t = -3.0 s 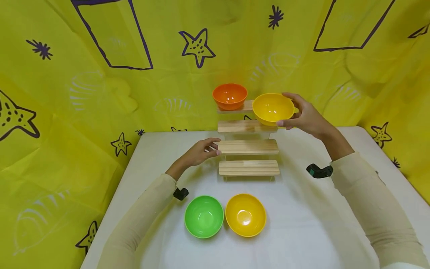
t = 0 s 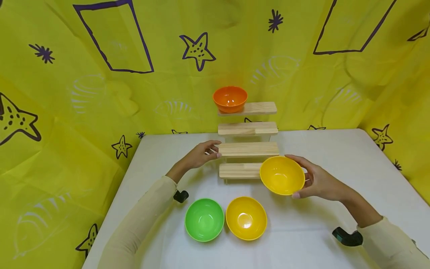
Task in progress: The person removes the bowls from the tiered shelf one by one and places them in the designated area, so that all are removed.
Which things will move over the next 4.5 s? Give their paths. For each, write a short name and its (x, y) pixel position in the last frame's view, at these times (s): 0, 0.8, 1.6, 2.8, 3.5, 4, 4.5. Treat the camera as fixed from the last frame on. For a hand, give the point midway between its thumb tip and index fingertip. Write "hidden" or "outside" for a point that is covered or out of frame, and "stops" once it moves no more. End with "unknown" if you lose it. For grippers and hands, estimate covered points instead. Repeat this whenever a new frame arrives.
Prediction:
yellow plastic bowl: (282, 176) (286, 186) (290, 200) (290, 213) (289, 218) stops
right hand: (292, 175) (297, 186) (301, 198) (301, 211) (299, 216) stops

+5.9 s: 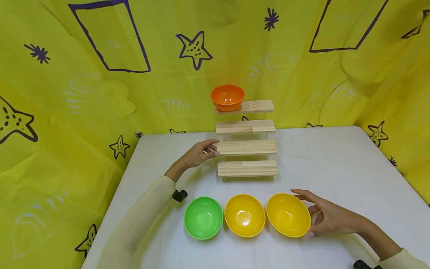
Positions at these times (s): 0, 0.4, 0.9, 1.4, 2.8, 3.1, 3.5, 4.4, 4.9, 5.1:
right hand: (303, 210) (306, 193) (300, 172) (290, 151) (255, 105) (249, 100) (242, 97) (236, 93) (234, 94) (232, 94)

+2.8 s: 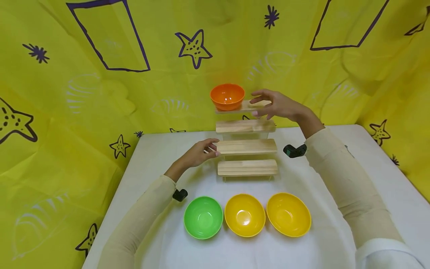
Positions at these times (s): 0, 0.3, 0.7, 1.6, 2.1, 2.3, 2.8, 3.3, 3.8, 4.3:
orange plastic bowl: (227, 96) (227, 96) (227, 96) (227, 97) (227, 97) (226, 97) (226, 97) (228, 99) (230, 99) (235, 100)
right hand: (255, 104) (249, 100) (242, 96) (236, 92) (234, 93) (232, 93) (233, 94) (235, 95) (237, 96) (243, 98)

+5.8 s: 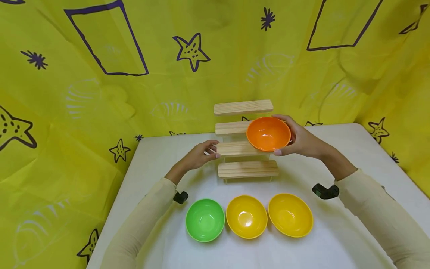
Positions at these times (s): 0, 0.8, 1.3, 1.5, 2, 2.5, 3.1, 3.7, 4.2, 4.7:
orange plastic bowl: (269, 134) (286, 147) (298, 155) (302, 158) (313, 166) (318, 172) (325, 181) (331, 188) (333, 197) (335, 203)
right hand: (278, 135) (295, 147) (307, 156) (311, 160) (322, 167) (328, 174) (335, 181) (340, 189) (342, 197) (343, 203)

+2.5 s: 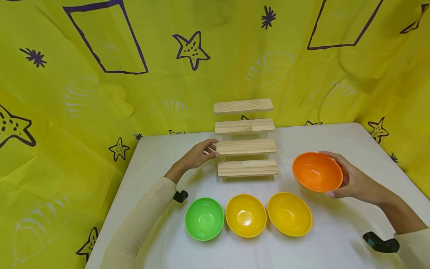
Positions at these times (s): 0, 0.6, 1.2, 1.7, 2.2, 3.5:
orange plastic bowl: (317, 172) (325, 180) (330, 188) (333, 197) (334, 202) hidden
right hand: (327, 174) (334, 181) (340, 189) (342, 196) (342, 202) unknown

